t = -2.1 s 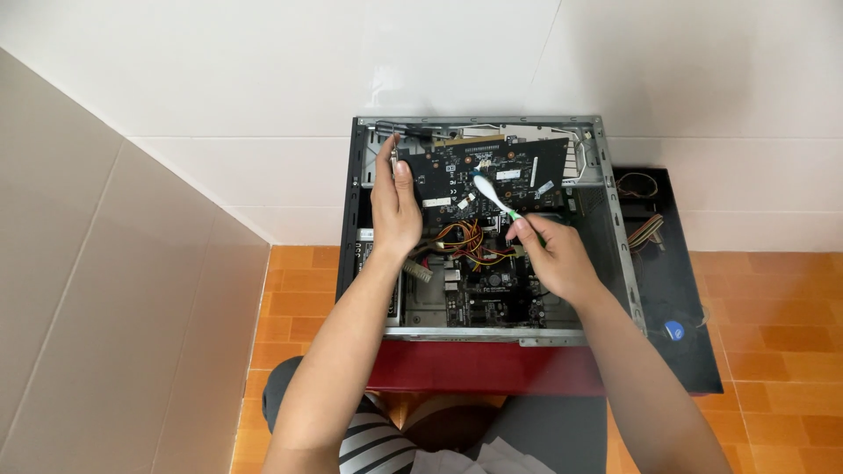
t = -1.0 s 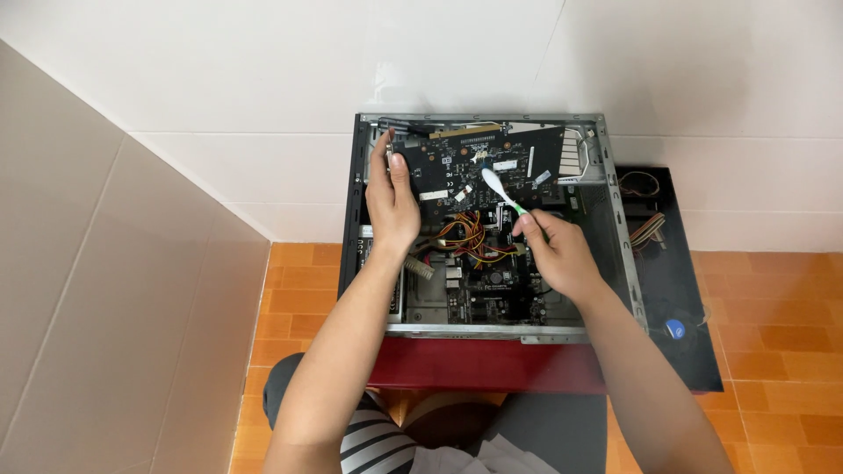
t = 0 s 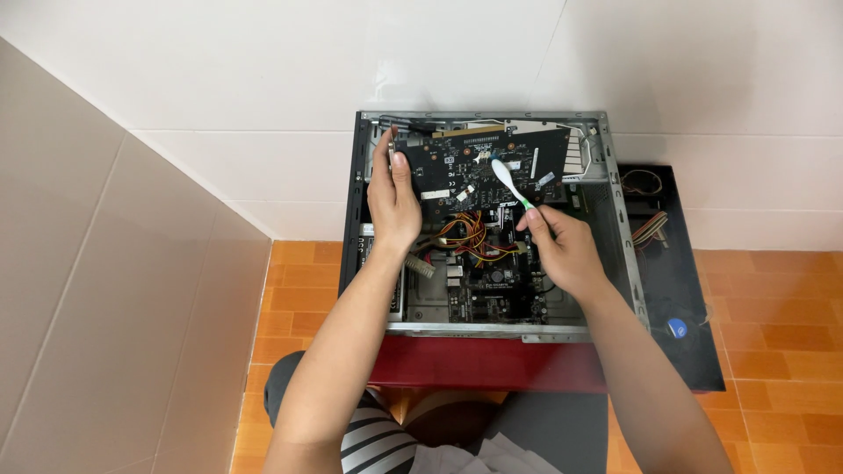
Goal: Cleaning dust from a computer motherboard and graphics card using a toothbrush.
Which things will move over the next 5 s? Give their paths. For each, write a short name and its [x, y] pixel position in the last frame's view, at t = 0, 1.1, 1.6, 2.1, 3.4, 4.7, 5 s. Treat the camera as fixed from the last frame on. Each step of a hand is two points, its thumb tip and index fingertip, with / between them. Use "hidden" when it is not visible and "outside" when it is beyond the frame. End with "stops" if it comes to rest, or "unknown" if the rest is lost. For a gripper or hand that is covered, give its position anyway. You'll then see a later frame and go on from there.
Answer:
white and green toothbrush: [523, 200] [519, 202] [530, 198] [521, 201] [534, 196] [542, 193] [540, 192]
right hand: [532, 214]/[519, 233] [529, 219]/[516, 236] [539, 212]/[525, 234] [531, 216]/[520, 239] [541, 210]/[536, 237] stops

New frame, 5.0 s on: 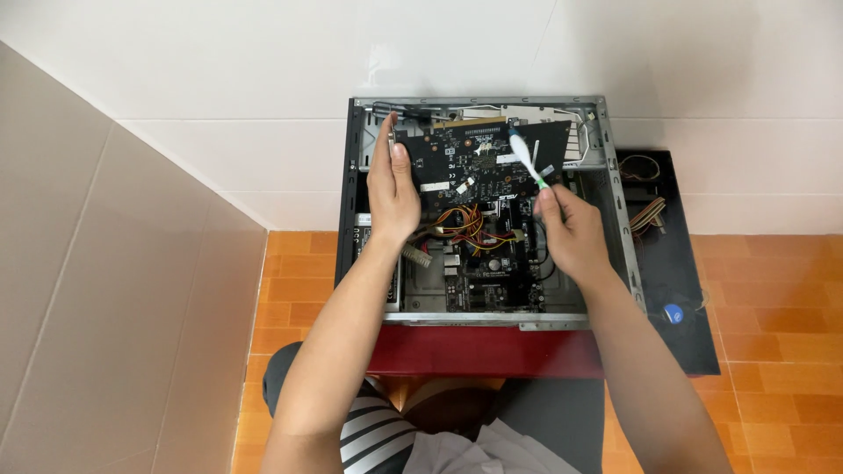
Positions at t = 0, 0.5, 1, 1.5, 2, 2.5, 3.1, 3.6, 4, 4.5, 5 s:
black graphics card: [481, 162] [479, 156] [480, 159] [483, 165] [486, 165] [489, 171] [493, 176] [491, 173] [494, 178] [492, 177] [492, 187]
white and green toothbrush: [539, 179] [525, 189] [530, 185] [501, 207] [516, 195] [506, 200] [514, 196] [502, 208] [515, 196] [508, 203] [518, 193]
left hand: [395, 149]/[390, 116] [392, 147]/[386, 118] [393, 147]/[389, 118] [401, 150]/[396, 116] [401, 150]/[397, 115] [409, 152]/[403, 116] [412, 153]/[406, 117] [414, 153]/[406, 117] [419, 155]/[412, 117] stops
right hand: [546, 194]/[535, 219] [532, 202]/[526, 229] [537, 201]/[528, 223] [511, 218]/[514, 246] [524, 210]/[522, 234] [515, 211]/[514, 242] [522, 208]/[519, 233] [513, 218]/[520, 244] [522, 207]/[522, 231] [516, 213]/[524, 241] [527, 205]/[524, 229]

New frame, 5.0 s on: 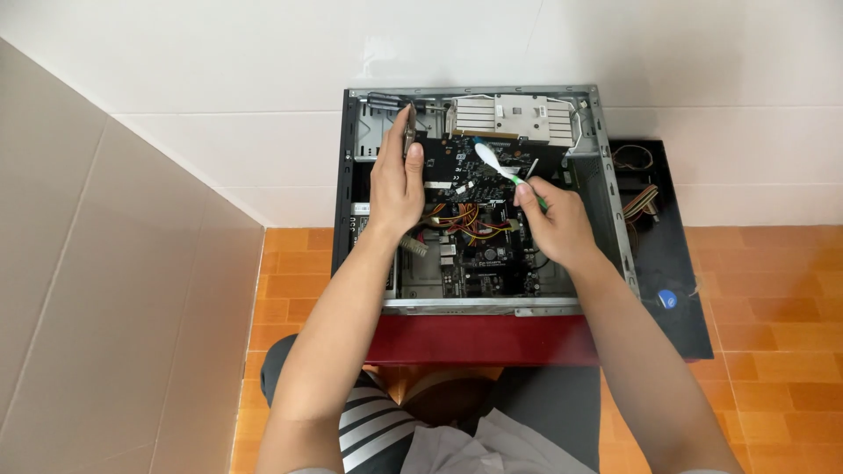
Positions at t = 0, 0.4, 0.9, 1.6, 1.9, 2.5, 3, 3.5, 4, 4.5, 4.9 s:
black graphics card: [486, 170] [489, 177] [490, 177] [494, 167] [484, 156] [477, 155] [474, 149] [466, 140] [467, 137] [458, 125] [471, 141]
left hand: [413, 143]/[408, 107] [422, 148]/[417, 111] [424, 148]/[421, 112] [421, 146]/[414, 110] [402, 139]/[398, 106] [395, 140]/[389, 108] [390, 140]/[385, 109] [382, 136]/[377, 105] [380, 135]/[376, 104] [369, 136]/[366, 106] [384, 140]/[380, 110]
right hand: [522, 189]/[519, 213] [513, 200]/[513, 222] [521, 191]/[515, 211] [509, 202]/[509, 223] [509, 201]/[509, 222] [513, 198]/[514, 218] [525, 186]/[519, 208] [519, 190]/[516, 216] [531, 182]/[523, 205] stops

